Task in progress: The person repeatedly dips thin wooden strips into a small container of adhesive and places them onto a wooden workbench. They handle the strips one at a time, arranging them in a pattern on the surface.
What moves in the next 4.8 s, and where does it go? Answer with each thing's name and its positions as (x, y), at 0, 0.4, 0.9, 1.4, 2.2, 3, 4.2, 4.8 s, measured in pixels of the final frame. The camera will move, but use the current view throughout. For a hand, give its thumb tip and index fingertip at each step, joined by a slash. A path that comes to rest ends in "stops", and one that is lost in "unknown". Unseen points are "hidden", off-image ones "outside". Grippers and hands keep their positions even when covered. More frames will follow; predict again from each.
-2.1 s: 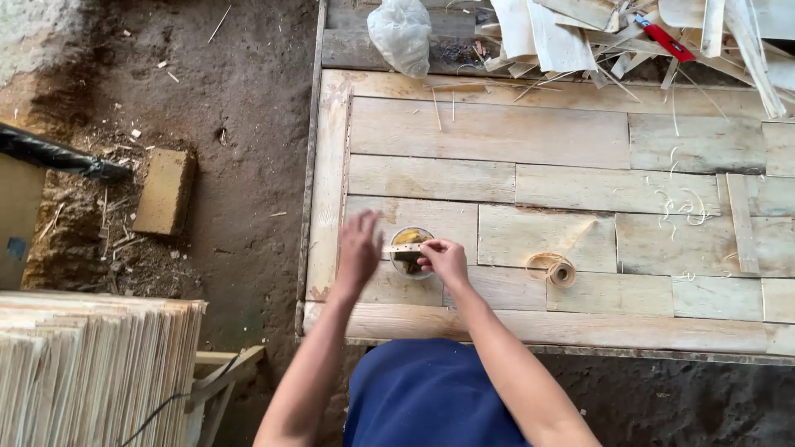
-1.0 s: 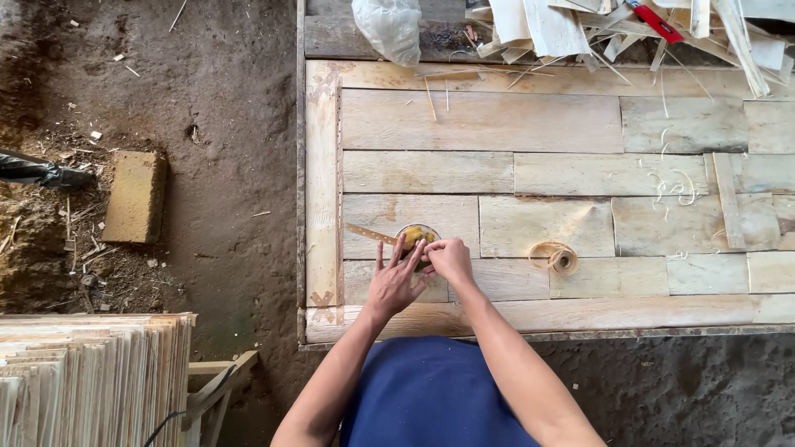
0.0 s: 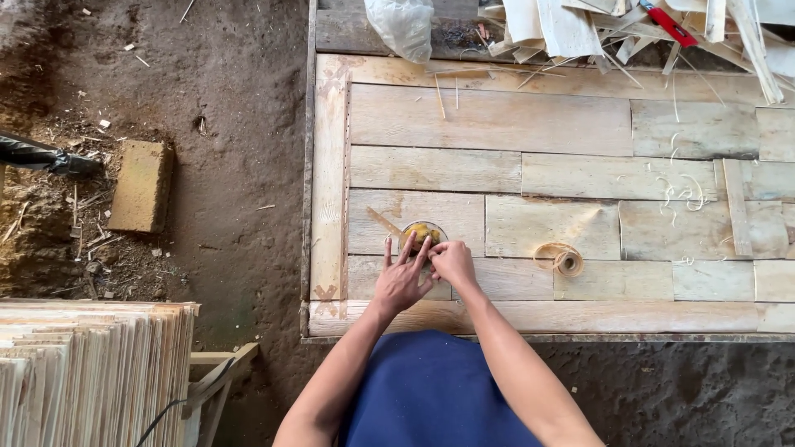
perforated brown tape strip: (395, 231) (395, 232) (404, 238) (408, 240) (429, 253) (554, 251) (545, 226) (538, 229)
small plastic cup with yellow sponge: (424, 243) (424, 243) (424, 243) (424, 243) (424, 243) (425, 243) (403, 209) (403, 209)
left hand: (430, 279)/(429, 237) (430, 279)/(425, 236) (429, 279)/(427, 238) (430, 283)/(427, 237) (429, 284)/(426, 239) (423, 268)/(426, 271) (535, 231)/(538, 204) (544, 224)/(524, 187)
right hand: (433, 255)/(428, 256) (430, 255)/(429, 257) (442, 261)/(442, 263) (437, 258)/(443, 258) (455, 268)/(454, 269) (558, 252)/(560, 249) (567, 216)/(561, 225) (557, 218)/(556, 210)

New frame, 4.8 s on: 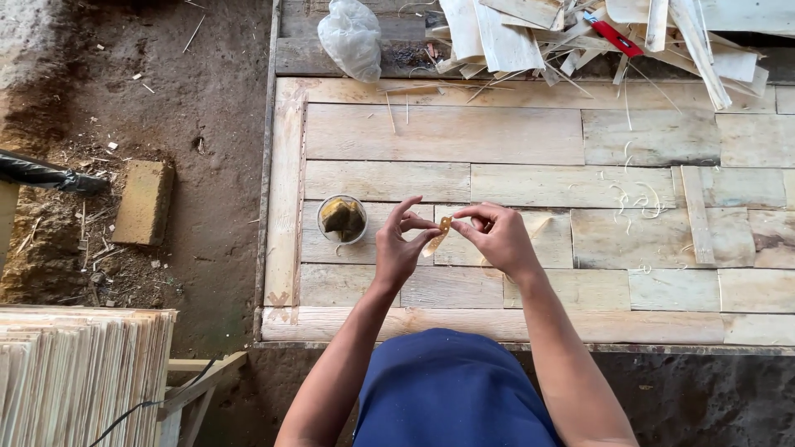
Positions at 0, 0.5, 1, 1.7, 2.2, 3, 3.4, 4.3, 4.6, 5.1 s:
left hand: (442, 232)/(422, 197) (439, 240)/(418, 201) (422, 240)/(420, 213) (426, 247)/(424, 217) (422, 276)/(407, 257) (433, 277)/(417, 274) stops
right hand: (454, 226)/(454, 219) (455, 224)/(453, 220) (451, 224)/(449, 220) (454, 220)/(452, 217) (439, 191)/(439, 188) (437, 201)/(436, 197) (436, 200)/(435, 196) (435, 200)/(437, 195) (436, 202)/(436, 197) (451, 224)/(433, 210)

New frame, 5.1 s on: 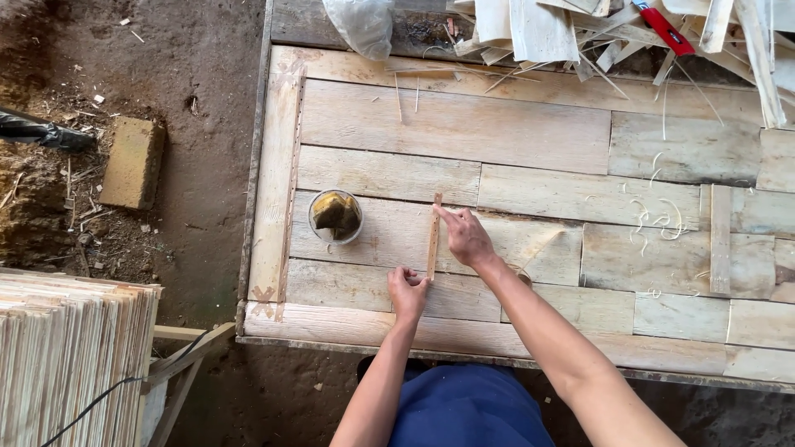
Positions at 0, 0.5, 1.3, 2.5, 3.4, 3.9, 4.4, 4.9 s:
perforated brown tape strip: (434, 238) (434, 238) (433, 238) (435, 232) (432, 231) (434, 226) (433, 220) (432, 219)
left hand: (428, 281)/(413, 276) (429, 281)/(414, 276) (421, 278)/(415, 276) (413, 309)/(429, 282) (418, 292)/(429, 273) (422, 281)/(436, 251) (425, 270)/(434, 244) (427, 270)/(434, 248)
right hand: (452, 226)/(435, 209) (447, 252)/(429, 234) (443, 293)/(427, 273) (424, 246)/(428, 266) (445, 210)/(441, 199) (451, 255)/(446, 228) (453, 241)/(440, 213) (434, 228)/(429, 194)

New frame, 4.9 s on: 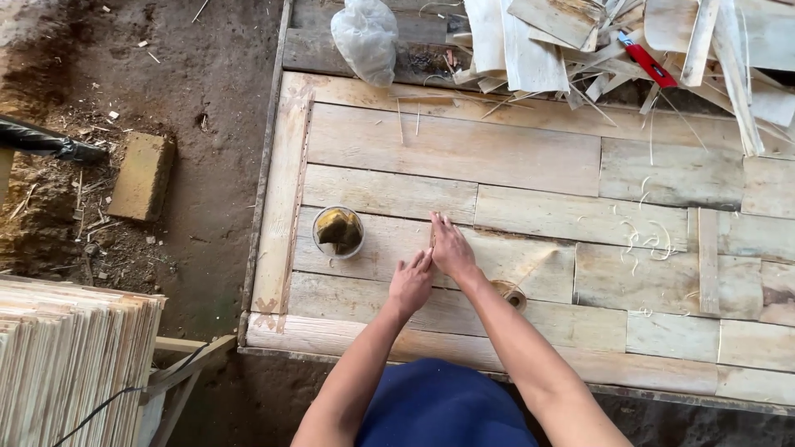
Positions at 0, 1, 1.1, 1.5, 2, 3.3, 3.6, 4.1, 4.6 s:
left hand: (427, 285)/(434, 263) (395, 267)/(389, 250) (373, 258)/(367, 238) (373, 264)/(369, 242) (420, 291)/(405, 251) (404, 296)/(422, 275) (402, 299)/(438, 276) (407, 295)/(430, 261) (381, 274)/(379, 239)
right hand: (434, 245)/(430, 212) (540, 285)/(540, 281) (532, 277)/(544, 281) (512, 271)/(526, 268) (432, 297)/(436, 280) (411, 297)/(413, 292) (413, 297)/(416, 295) (414, 294)/(414, 298) (489, 262)/(503, 251)

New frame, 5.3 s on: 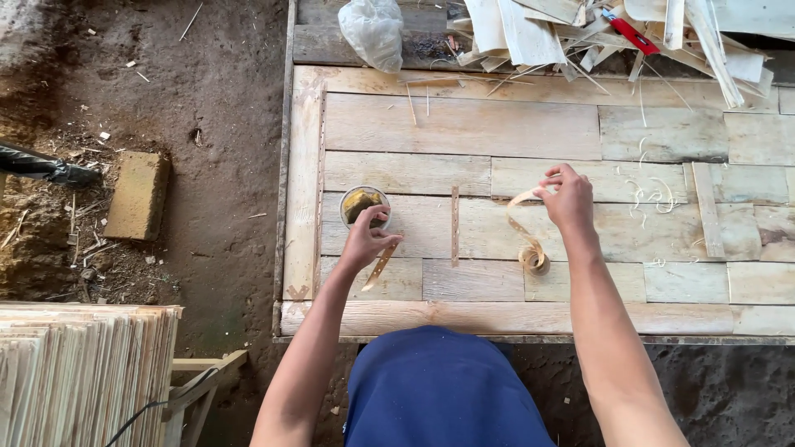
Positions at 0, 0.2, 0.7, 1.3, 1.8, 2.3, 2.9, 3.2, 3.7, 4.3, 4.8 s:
perforated brown tape strip: (379, 266) (375, 261) (376, 250) (355, 216) (357, 204) (359, 218) (350, 217) (350, 221) (354, 222) (370, 229) (387, 237)
small plastic cup with yellow sponge: (364, 207) (364, 207) (364, 207) (364, 207) (370, 221) (375, 224) (382, 223) stops
left hand: (399, 239)/(387, 209) (394, 234)/(380, 207) (384, 248)/(384, 210) (329, 216)/(325, 202) (348, 230)/(347, 218) (358, 239)/(349, 227) (383, 252)/(380, 223) (384, 257)/(375, 220) (380, 259)/(373, 216) stops
right hand: (536, 196)/(546, 179) (527, 182)/(533, 168) (386, 249)/(384, 243) (377, 219)/(379, 215) (384, 218)/(385, 212) (383, 226)/(385, 221) (384, 226)/(394, 224) (382, 232)/(390, 223) (384, 233)/(396, 222) (391, 242)/(409, 230) (408, 248)/(432, 236)

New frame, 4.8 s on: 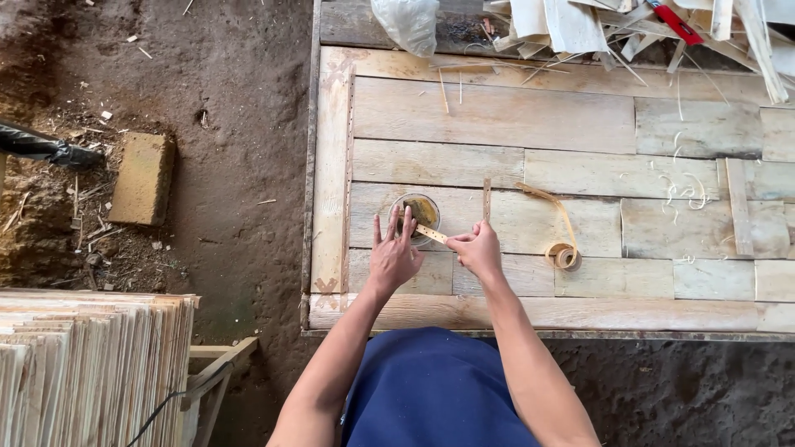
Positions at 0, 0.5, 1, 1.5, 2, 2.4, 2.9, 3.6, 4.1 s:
perforated brown tape strip: (426, 231) (509, 218) (495, 251) (509, 271) (508, 267) (510, 280) (511, 287) (500, 290) (486, 286)
small plastic cup with yellow sponge: (415, 219) (413, 214) (403, 187) stops
left hand: (415, 255)/(411, 210) (404, 242)/(412, 240) (458, 228)/(469, 217) (498, 271)/(505, 262) (505, 268)/(489, 246) (512, 279)/(495, 258) (478, 288)/(467, 265) (463, 288)/(455, 267) (471, 293)/(462, 270)
right hand: (449, 243)/(474, 232) (524, 236)/(545, 236) (521, 265)/(531, 252) (525, 281)/(526, 265) (525, 269)/(528, 259) (526, 273)/(524, 269) (524, 279)/(523, 274) (514, 284)/(511, 279) (510, 286)/(505, 279)

